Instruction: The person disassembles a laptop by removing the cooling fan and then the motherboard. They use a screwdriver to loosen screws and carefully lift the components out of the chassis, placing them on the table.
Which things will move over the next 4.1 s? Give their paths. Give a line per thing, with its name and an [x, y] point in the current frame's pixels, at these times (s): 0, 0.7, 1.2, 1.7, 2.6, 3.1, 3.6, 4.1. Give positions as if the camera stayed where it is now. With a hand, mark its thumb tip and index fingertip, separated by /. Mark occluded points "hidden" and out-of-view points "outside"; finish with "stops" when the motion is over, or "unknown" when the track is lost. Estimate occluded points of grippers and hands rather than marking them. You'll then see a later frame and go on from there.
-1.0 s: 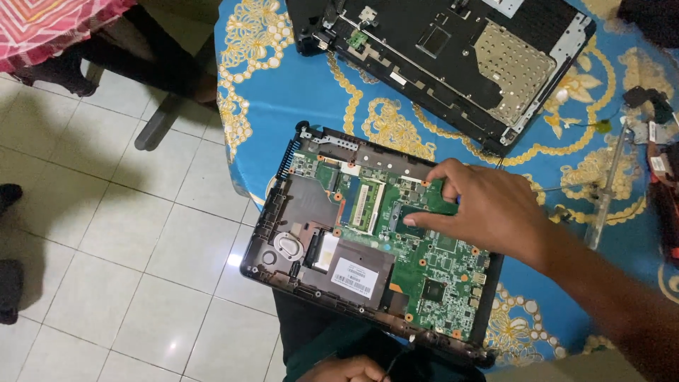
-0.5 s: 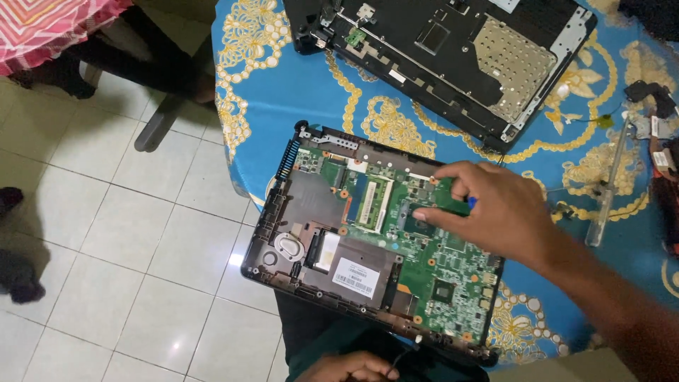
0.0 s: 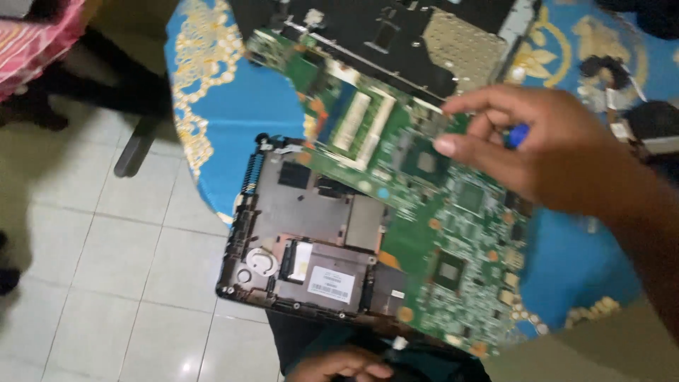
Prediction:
green laptop motherboard: [422, 175] [388, 187] [367, 195] [387, 197] [381, 193] [376, 196] hidden hidden
blue plastic pry pick: [517, 135] [513, 148] [475, 151] [505, 156] [491, 155] [498, 152] [603, 211] hidden
thin black cable with white connector: [390, 355] [259, 344] [297, 323] [309, 323] [296, 313] [280, 316] hidden hidden
left hand: outside/[382, 366] [288, 362]/[293, 311] [344, 324]/[341, 302] [359, 313]/[340, 303] [358, 305]/[322, 319] [345, 313]/[330, 287] unknown
right hand: [446, 151]/[441, 119] [450, 158]/[437, 149] [429, 164]/[412, 150] [450, 166]/[434, 141] [442, 163]/[425, 154] [451, 164]/[428, 155] [538, 219]/[521, 211] [492, 316]/[509, 334]

